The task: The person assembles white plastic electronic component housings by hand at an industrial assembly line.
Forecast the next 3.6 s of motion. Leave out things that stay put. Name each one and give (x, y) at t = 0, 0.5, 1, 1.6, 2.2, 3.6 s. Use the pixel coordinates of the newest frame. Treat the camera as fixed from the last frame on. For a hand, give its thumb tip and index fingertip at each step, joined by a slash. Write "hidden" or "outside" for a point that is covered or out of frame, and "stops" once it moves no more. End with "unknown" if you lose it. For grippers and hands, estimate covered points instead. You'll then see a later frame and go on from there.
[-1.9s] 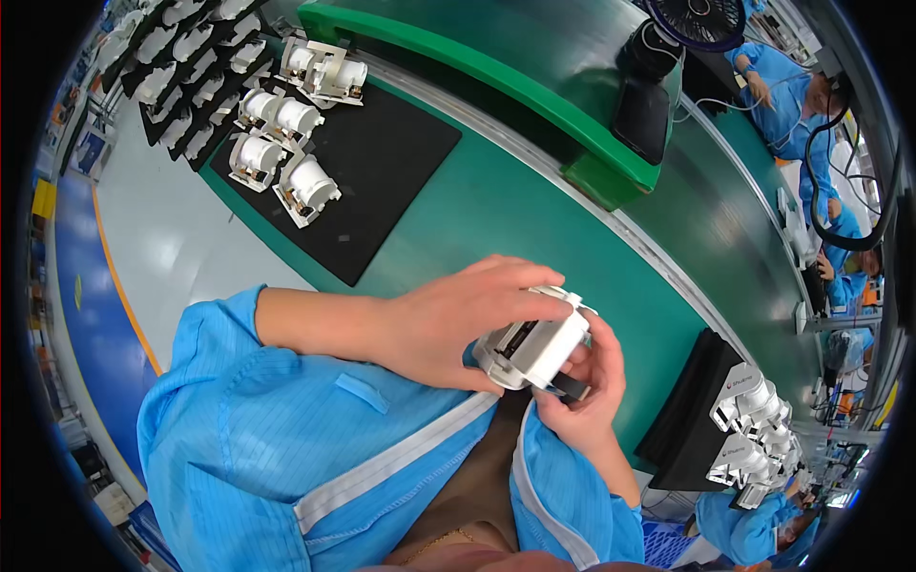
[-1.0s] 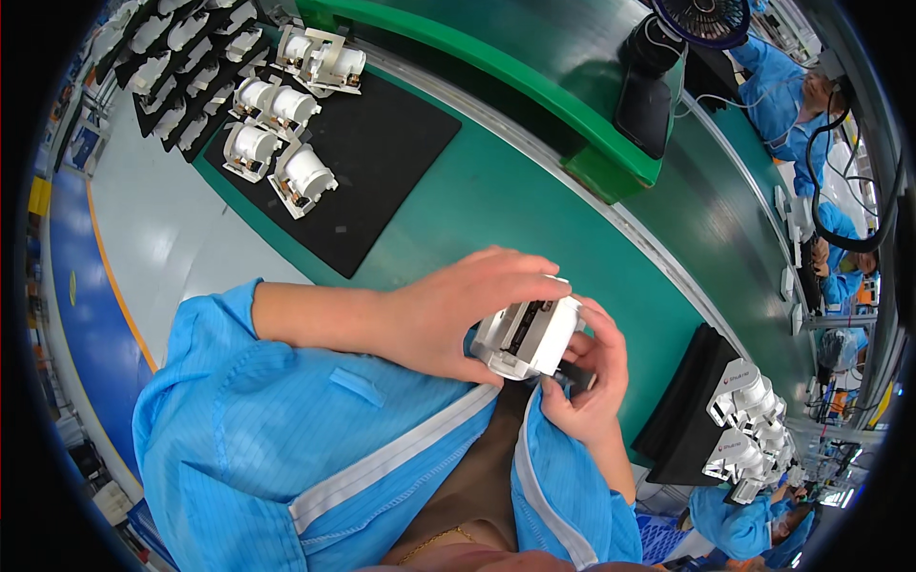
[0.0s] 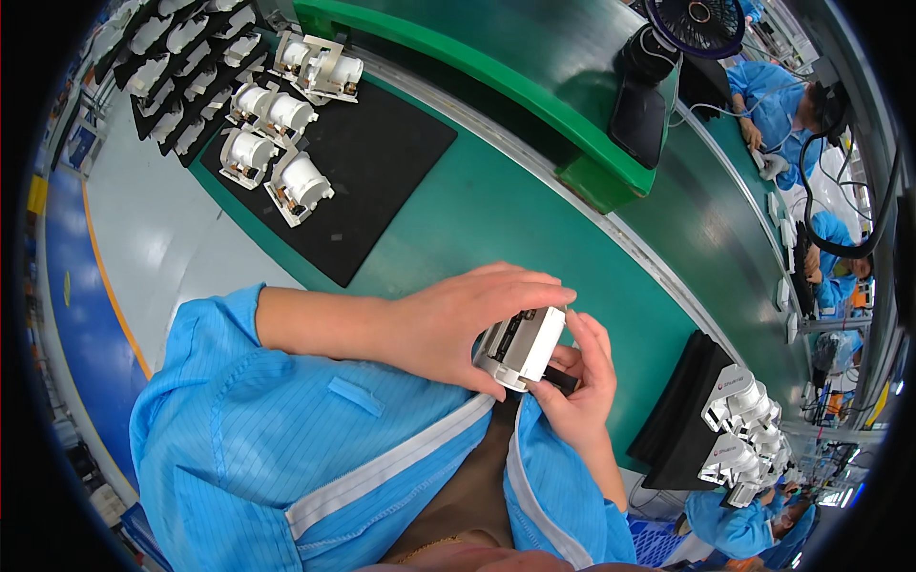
white housing with roller: (521, 345) (529, 337) (532, 322) (499, 380) (537, 331) (522, 352)
left hand: (501, 392)/(566, 297) (504, 395)/(564, 278) (519, 376)/(577, 266) (516, 342)/(563, 284) (529, 344)/(559, 279) (535, 358)/(544, 305)
right hand: (528, 382)/(566, 314) (537, 380)/(574, 315) (557, 378)/(574, 320) (527, 370)/(525, 340) (547, 363)/(601, 317) (546, 354)/(574, 320)

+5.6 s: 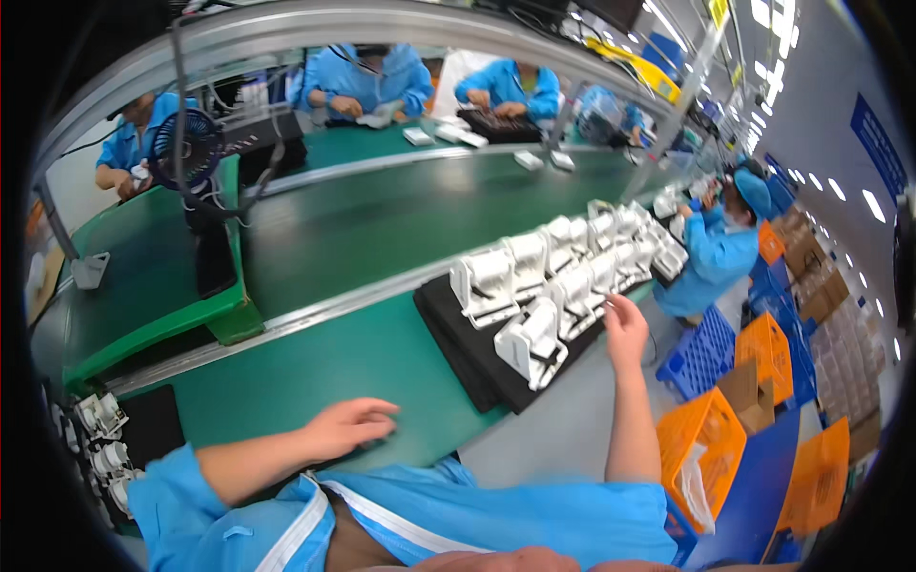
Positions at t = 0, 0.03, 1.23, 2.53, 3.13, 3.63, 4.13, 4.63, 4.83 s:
white housing with roller: (530, 345) (530, 345) (530, 345) (431, 242) (345, 238) (343, 248) (260, 270) stops
black foam tray of housings: (518, 322) (518, 322) (524, 320) (451, 221) (377, 215) (367, 220) (308, 244) stops
left hand: (382, 427)/(388, 411) (403, 421)/(410, 408) (496, 355)/(489, 365) (376, 241)/(374, 226) (308, 235)/(307, 221) (317, 245)/(313, 239) (88, 381)/(77, 351) (94, 291)/(85, 282) (130, 239)/(92, 240)
right hand: (602, 314)/(609, 295) (615, 312)/(623, 296) (620, 282)/(611, 286) (552, 205)/(543, 199) (449, 204)/(446, 200) (447, 211)/(440, 210) (373, 324)/(350, 298) (297, 465)/(260, 446) (298, 459)/(261, 438)

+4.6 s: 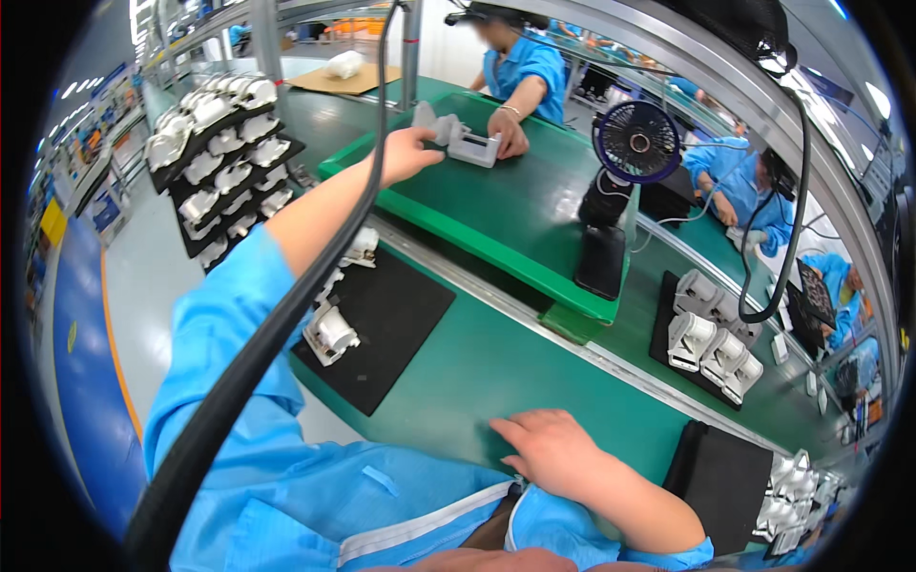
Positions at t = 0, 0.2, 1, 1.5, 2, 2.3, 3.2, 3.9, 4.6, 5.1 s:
white plastic housing shell: (474, 146) (482, 140) (195, 310) (328, 320) (503, 389) (517, 399) (525, 452) (536, 449) stops
white roller module: (329, 335) (327, 334) (318, 333) (442, 367) (554, 410) (605, 423) (554, 458) (558, 454) (553, 451) (549, 446)
left hand: (442, 158)/(430, 139) (503, 151)/(456, 113) (167, 324)/(185, 285) (272, 317)/(301, 259) (447, 424)/(465, 338) (461, 432)/(489, 355) (501, 480)/(561, 410) (508, 483)/(566, 400) (511, 482)/(557, 399) (513, 477)/(555, 389)
right hand: (511, 462)/(498, 424) (511, 456)/(504, 418) (320, 360)/(313, 312) (470, 402)/(432, 383) (552, 433)/(566, 378) (594, 445)/(623, 400) (539, 489)/(573, 430) (541, 486)/(582, 430) (539, 482)/(574, 428) (537, 479)/(570, 426)

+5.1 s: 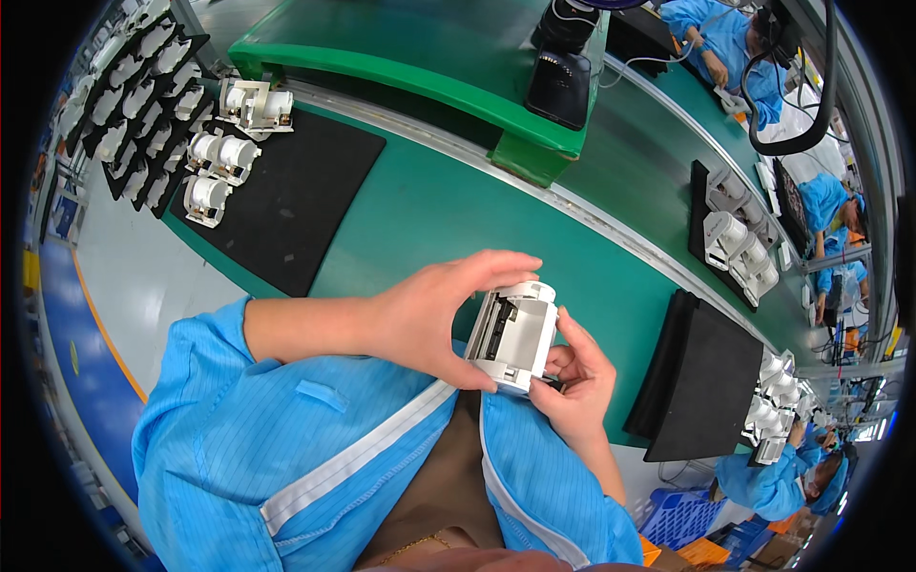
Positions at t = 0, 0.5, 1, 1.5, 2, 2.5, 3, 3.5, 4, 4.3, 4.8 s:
white plastic housing shell: (507, 336) (497, 338) (492, 336) (495, 376) (513, 362) (621, 371) (752, 479) (749, 464) (733, 472) (740, 463) (796, 377)
white roller module: (531, 337) (514, 336) (505, 330) (515, 340) (542, 340) (647, 360) (757, 472) (754, 457) (770, 432) (780, 412) (800, 370)
left hand: (486, 387)/(534, 262) (483, 390)/(530, 269) (482, 388)/(526, 275) (453, 348)/(543, 246) (501, 341)/(524, 289) (570, 346)/(597, 284) (612, 365)/(607, 335) (650, 370)/(646, 357) (648, 400)/(628, 361) (602, 365)/(587, 330) (510, 308)/(526, 293)
right hand: (519, 380)/(557, 309) (523, 387)/(554, 313) (520, 384)/(547, 316) (529, 361)/(541, 298) (524, 349)/(561, 300) (609, 356)/(656, 325) (739, 480)/(739, 468) (734, 464)/(732, 452) (718, 442)/(725, 424) (743, 433)/(746, 416) (777, 373)/(791, 351)

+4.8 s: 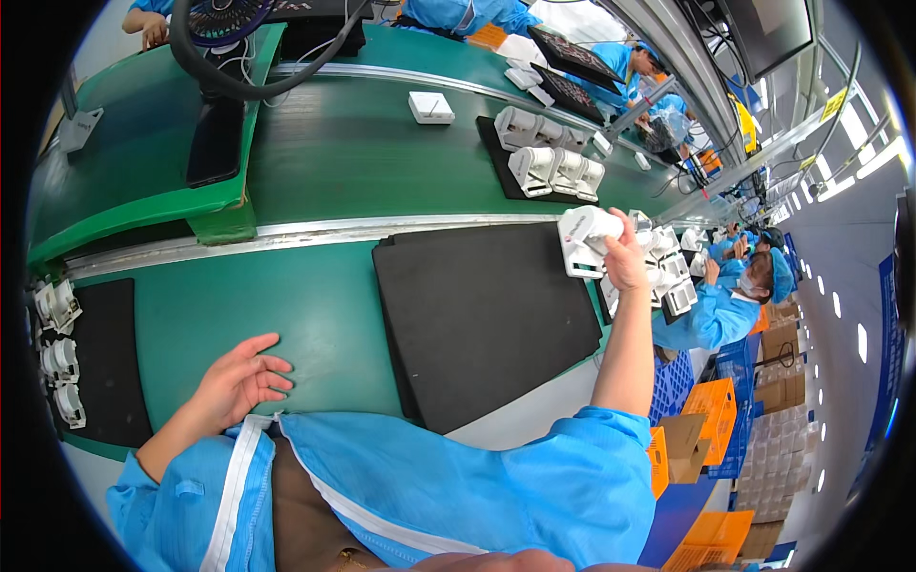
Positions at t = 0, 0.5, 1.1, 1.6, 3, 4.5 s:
white plastic housing shell: (587, 240) (559, 248) (565, 261) stops
white roller module: (601, 226) (570, 236) (576, 245) stops
white plastic housing shell: (79, 129) (79, 129) (79, 129) (79, 129) (63, 138) (202, 403)
white roller module: (63, 305) (63, 305) (63, 305) (63, 305) hidden (267, 252)
left hand: (260, 361)/(277, 337) (427, 368)/(405, 288) (416, 358)/(378, 309) (387, 363)/(377, 314) unknown
right hand: (604, 237)/(609, 208) (596, 236)/(580, 240) (595, 248)/(558, 268) (588, 255)/(622, 252) (205, 376)/(192, 329) (270, 224)/(298, 206)

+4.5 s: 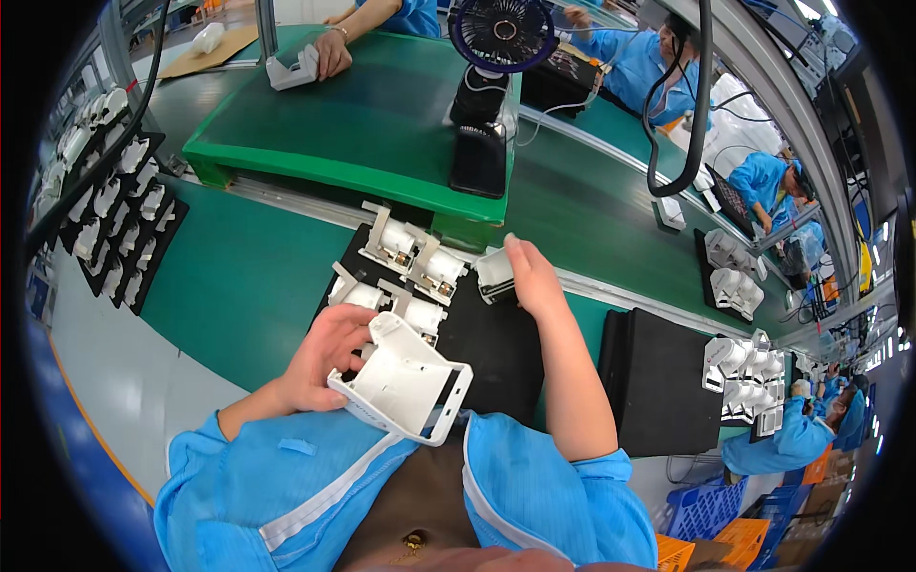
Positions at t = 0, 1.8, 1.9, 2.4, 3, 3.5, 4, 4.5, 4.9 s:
white plastic housing shell: (402, 380) (438, 405) (435, 405) (432, 409) (436, 397) (440, 399) (441, 399) (456, 439) (459, 432)
white roller module: (495, 273) (453, 413) (444, 419) (430, 424) (423, 405) (411, 405) (421, 410) (453, 446) (465, 432)
left hand: (350, 403)/(368, 306) (422, 441)/(453, 344) (424, 443)/(455, 343) (419, 434)/(464, 341) (427, 436)/(466, 328) (433, 446)/(463, 331) (433, 437)/(468, 329) (420, 426)/(473, 284) (453, 414)/(474, 355)
right hand: (504, 250)/(521, 242) (478, 431)/(505, 363) (481, 434)/(505, 366) (471, 433)/(498, 371) (471, 429)/(491, 362) (477, 427)/(491, 364) (477, 432)/(490, 362) (479, 426)/(496, 360) (483, 416)/(503, 376)

